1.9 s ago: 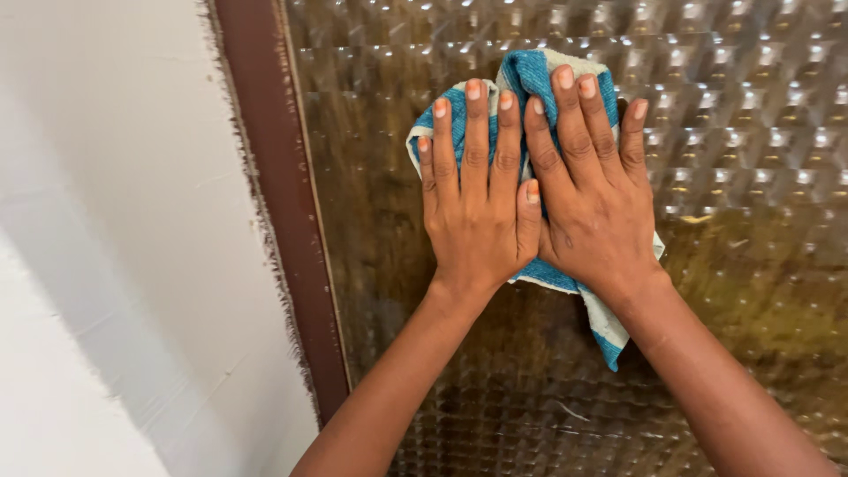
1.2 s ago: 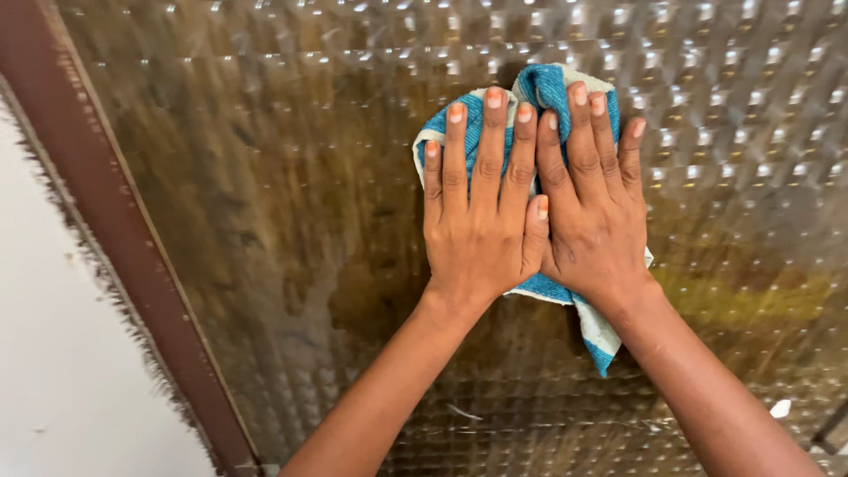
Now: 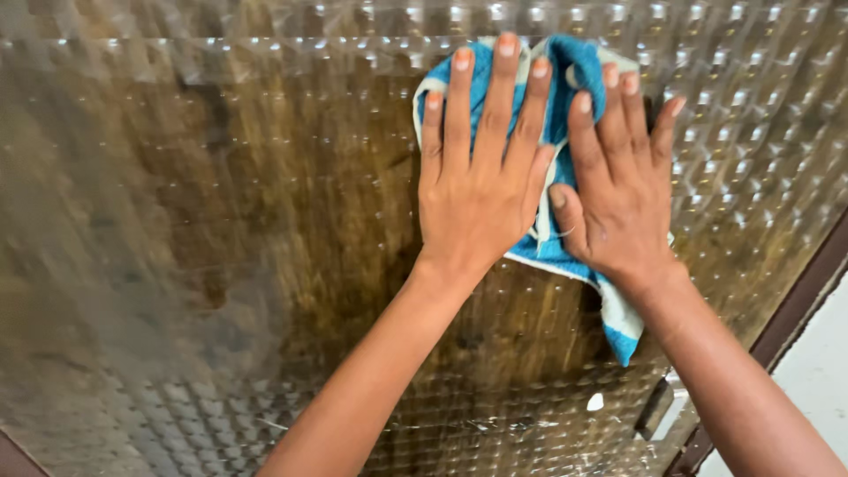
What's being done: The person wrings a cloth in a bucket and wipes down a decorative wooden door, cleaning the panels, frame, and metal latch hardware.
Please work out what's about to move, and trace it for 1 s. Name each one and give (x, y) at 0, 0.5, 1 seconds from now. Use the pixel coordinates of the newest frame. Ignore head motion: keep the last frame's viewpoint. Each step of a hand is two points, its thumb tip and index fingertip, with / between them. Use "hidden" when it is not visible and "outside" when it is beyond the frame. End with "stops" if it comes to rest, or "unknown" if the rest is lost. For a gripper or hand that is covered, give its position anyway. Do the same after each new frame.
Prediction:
blue and white striped cloth: (546, 166) (638, 199) (741, 167)
left hand: (547, 133)/(537, 62) (620, 174)/(655, 112) (729, 140)/(776, 71)
right hand: (554, 181)/(583, 94) (637, 209)/(684, 134) (734, 184)/(798, 102)

